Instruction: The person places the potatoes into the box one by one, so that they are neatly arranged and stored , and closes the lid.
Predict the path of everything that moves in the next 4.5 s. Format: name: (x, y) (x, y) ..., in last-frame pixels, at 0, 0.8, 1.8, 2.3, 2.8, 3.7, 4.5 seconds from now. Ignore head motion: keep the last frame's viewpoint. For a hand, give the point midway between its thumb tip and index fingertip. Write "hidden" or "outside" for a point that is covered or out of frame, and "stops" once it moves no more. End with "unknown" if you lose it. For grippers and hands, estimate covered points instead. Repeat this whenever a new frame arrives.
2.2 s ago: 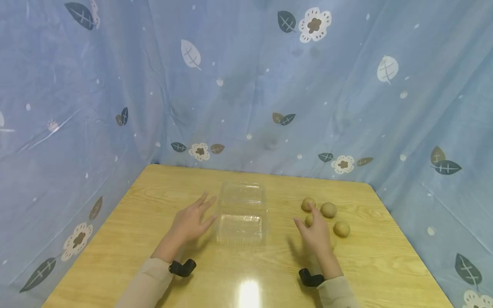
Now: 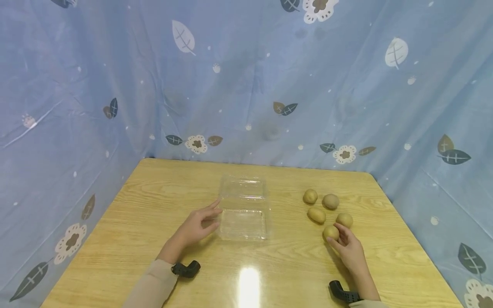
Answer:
small round yellow potato: (330, 234) (330, 233) (319, 229) (301, 219) (283, 206) (252, 201) (237, 191)
right hand: (334, 230) (334, 230) (321, 227) (304, 218) (285, 206) (252, 201) (235, 191)

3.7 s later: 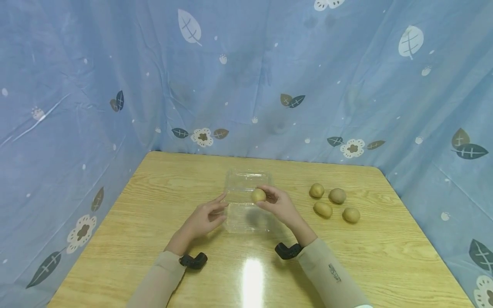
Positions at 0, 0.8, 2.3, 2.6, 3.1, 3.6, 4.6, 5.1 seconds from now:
small round yellow potato: (258, 196) (243, 186) (235, 202) (234, 205) (234, 206) (234, 208) (238, 209) (238, 209)
right hand: (258, 195) (241, 186) (233, 203) (233, 207) (232, 208) (233, 209) (232, 203) (235, 196)

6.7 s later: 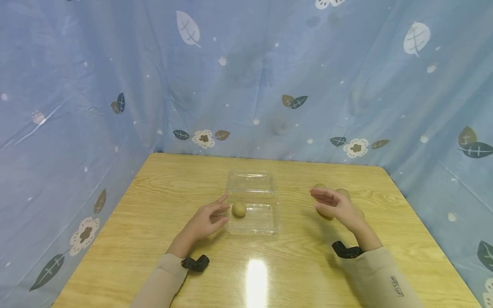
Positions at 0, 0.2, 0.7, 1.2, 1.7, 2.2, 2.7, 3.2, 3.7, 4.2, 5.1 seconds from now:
round yellow potato: (354, 216) (354, 216) (354, 216) (354, 216) (354, 216) (354, 215) (354, 216) (356, 216) (351, 208) (333, 208) (288, 203)
right hand: (317, 198) (329, 200) (359, 204) (368, 209) (363, 211) (358, 213) (357, 212) (359, 212) (354, 205) (336, 205) (289, 201)

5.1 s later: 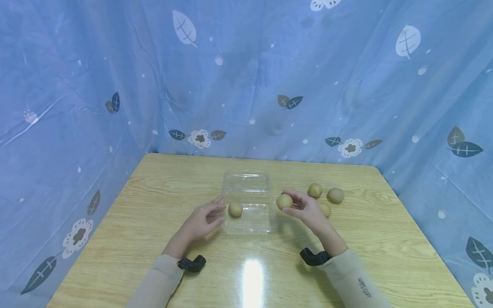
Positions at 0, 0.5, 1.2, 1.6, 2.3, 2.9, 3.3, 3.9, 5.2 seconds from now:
round yellow potato: (284, 202) (266, 199) (253, 201) (251, 203) (250, 206) (248, 208) stops
right hand: (285, 200) (266, 198) (252, 199) (250, 201) (248, 205) (247, 208) (244, 208) (245, 207) (263, 194)

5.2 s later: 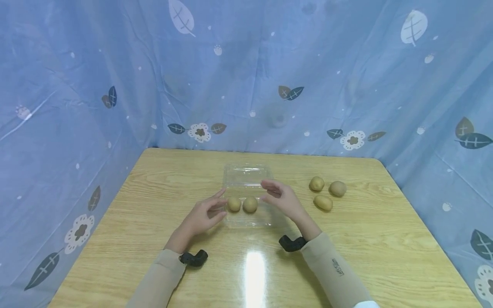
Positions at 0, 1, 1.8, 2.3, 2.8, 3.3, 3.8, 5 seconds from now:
oblong yellow potato: (323, 203) (323, 203) (323, 203) (323, 201) (323, 202) (323, 202) (312, 198) (273, 195)
right hand: (264, 189) (317, 188) (329, 194) (327, 199) (325, 201) (326, 201) (314, 197) (273, 194)

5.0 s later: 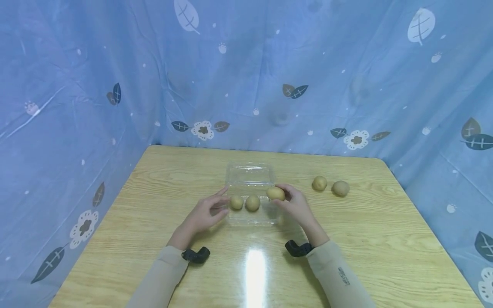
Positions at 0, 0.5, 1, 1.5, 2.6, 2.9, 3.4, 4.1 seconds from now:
oblong yellow potato: (276, 194) (271, 192) (268, 192) (266, 193) (265, 195) stops
right hand: (276, 193) (271, 192) (269, 192) (267, 193) (266, 194) stops

